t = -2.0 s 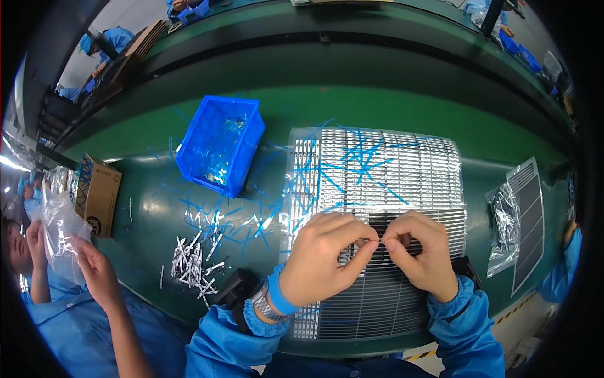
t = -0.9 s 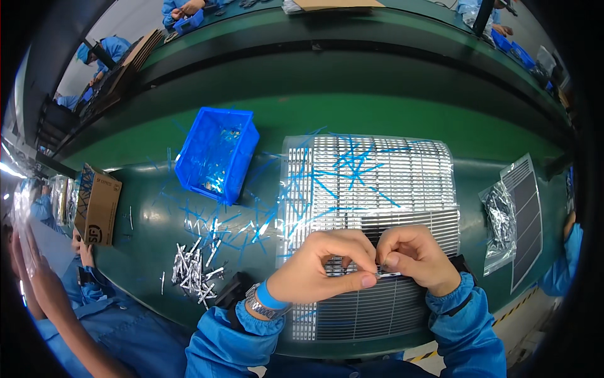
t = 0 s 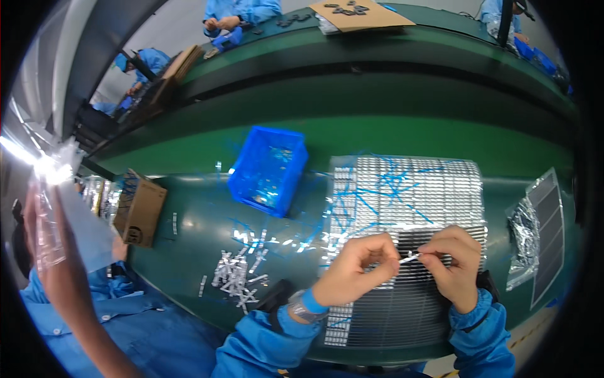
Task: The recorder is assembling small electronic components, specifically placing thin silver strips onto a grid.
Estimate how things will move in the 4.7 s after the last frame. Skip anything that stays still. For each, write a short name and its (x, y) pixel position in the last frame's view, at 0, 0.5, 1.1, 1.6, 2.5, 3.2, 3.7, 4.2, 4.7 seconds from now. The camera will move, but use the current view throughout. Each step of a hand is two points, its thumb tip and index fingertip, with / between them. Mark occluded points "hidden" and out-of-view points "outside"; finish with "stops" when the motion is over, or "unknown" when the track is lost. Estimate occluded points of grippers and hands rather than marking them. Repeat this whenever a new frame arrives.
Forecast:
thin silver strip: (409, 259) (413, 242) (412, 238) (409, 242) (406, 247) (403, 256) (378, 296) stops
blue film strip: hidden hidden hidden hidden hidden (289, 190) (358, 227) (359, 226) (362, 224)
left hand: (396, 266)/(394, 268) (388, 248)/(381, 253) (280, 190)/(261, 162) (288, 196)/(257, 159) (278, 200)/(273, 172) (315, 213)/(323, 191) (360, 271)/(364, 267) (351, 272)/(359, 268) (356, 278)/(367, 270)
right hand: (417, 259)/(422, 251) (430, 243)/(433, 240) (426, 240)/(430, 237) (423, 245)/(426, 240) (421, 249)/(423, 245) (418, 257)/(420, 251) (395, 299)/(398, 295) (401, 300)/(402, 296) (401, 301)/(405, 296)

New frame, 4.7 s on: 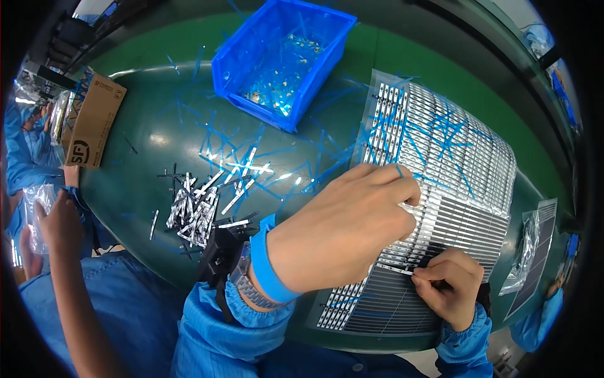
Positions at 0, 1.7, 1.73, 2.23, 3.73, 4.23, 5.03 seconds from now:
left hand: (374, 244)/(394, 237) (380, 256)/(402, 234) (380, 256)/(402, 234) (381, 258)/(403, 237) (393, 261)/(405, 235) stops

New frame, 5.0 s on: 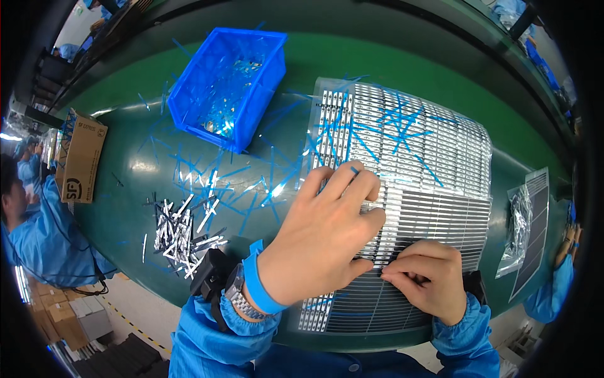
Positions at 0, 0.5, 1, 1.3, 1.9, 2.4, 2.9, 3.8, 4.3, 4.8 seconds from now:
thin silver strip: hidden hidden hidden hidden hidden hidden hidden (165, 212) (268, 239) (407, 221)
left hand: (361, 261)/(366, 240) (364, 259)/(365, 241) (363, 259)/(364, 242) (363, 259)/(363, 242) (368, 264)/(368, 245) (363, 255)/(368, 235) (232, 255)/(229, 245) (186, 220)/(183, 211) (266, 247)/(267, 236) (393, 230)/(406, 217)
right hand: (386, 277)/(388, 270) (387, 275)/(391, 265) (388, 274)/(392, 266) (387, 274)/(390, 267) (397, 265)/(398, 255) (385, 263)/(398, 254) (391, 254)/(401, 250) (389, 256)/(397, 252) (402, 269)/(406, 254) (411, 224)/(406, 227)

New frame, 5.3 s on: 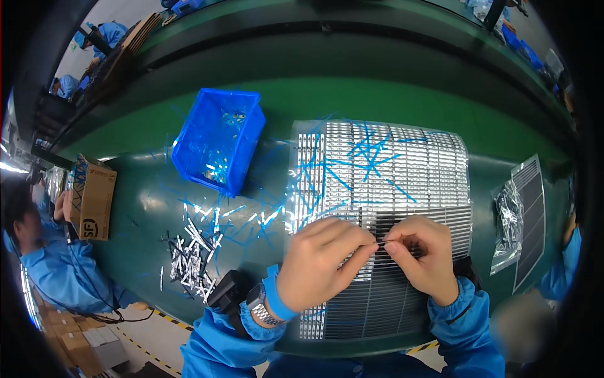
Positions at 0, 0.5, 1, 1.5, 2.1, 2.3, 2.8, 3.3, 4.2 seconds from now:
thin silver strip: (380, 243) (386, 253) (389, 240) (395, 234) (388, 246) (382, 240) (376, 240) (380, 246) (392, 283)
left hand: (371, 248)/(367, 242) (374, 259)/(371, 255) (373, 247)/(374, 239) (351, 234)/(354, 217) (370, 254)/(379, 247) (357, 243)/(363, 240) (350, 232)/(356, 215) (372, 248)/(369, 242) (376, 280)/(377, 272)
right hand: (385, 247)/(388, 239) (387, 254)/(388, 243) (398, 246)/(398, 242) (407, 237)/(416, 240) (390, 248)/(397, 248) (392, 245)/(396, 245) (389, 243)/(392, 243) (384, 247)/(385, 244) (388, 259)/(385, 256)

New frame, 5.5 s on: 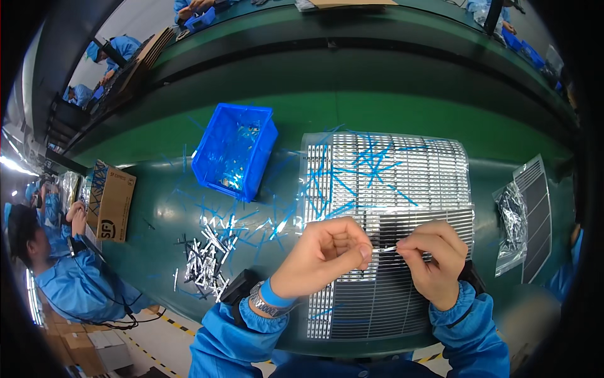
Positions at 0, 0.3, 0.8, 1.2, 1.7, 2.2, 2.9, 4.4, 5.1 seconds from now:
thin silver strip: (385, 249) (391, 229) (391, 224) (376, 256) (362, 286) (360, 286) (352, 284) (362, 285) (362, 285)
black backing strip: (377, 249) (344, 225) (330, 229) (330, 229) hidden hidden hidden hidden hidden
left hand: (367, 250)/(366, 252) (334, 227)/(331, 222) (228, 212)/(189, 150) (325, 242)/(322, 236) (337, 268)/(333, 266) (330, 266)/(331, 263) (337, 269)/(333, 266) (341, 280)/(342, 266) (341, 284)/(343, 267)
right hand: (395, 249)/(400, 243) (409, 232)/(414, 226) (411, 227)/(416, 224) (396, 254)/(399, 253) (386, 289)/(390, 284) (386, 288)/(390, 285) unknown

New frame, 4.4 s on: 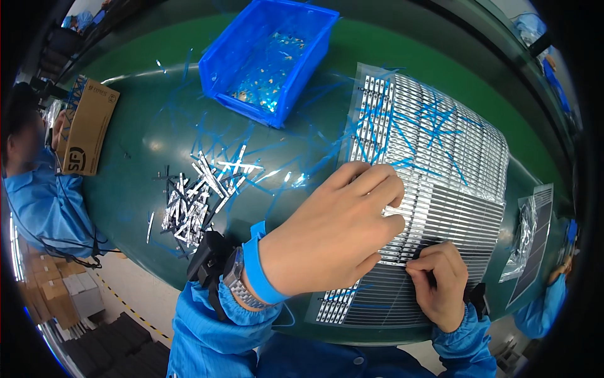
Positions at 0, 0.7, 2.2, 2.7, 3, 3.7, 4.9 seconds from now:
left hand: (373, 254)/(383, 238) (371, 259)/(384, 240) (379, 259)/(384, 239) (377, 260)/(383, 242) (377, 261)/(382, 243) (394, 192)/(390, 187) (358, 181)/(368, 179)
right hand: (407, 268)/(414, 265) (403, 269)/(411, 265) (402, 271)/(410, 265) (402, 272)/(409, 267) (405, 275)/(409, 271) (426, 266)/(423, 253) (433, 200)/(436, 192)

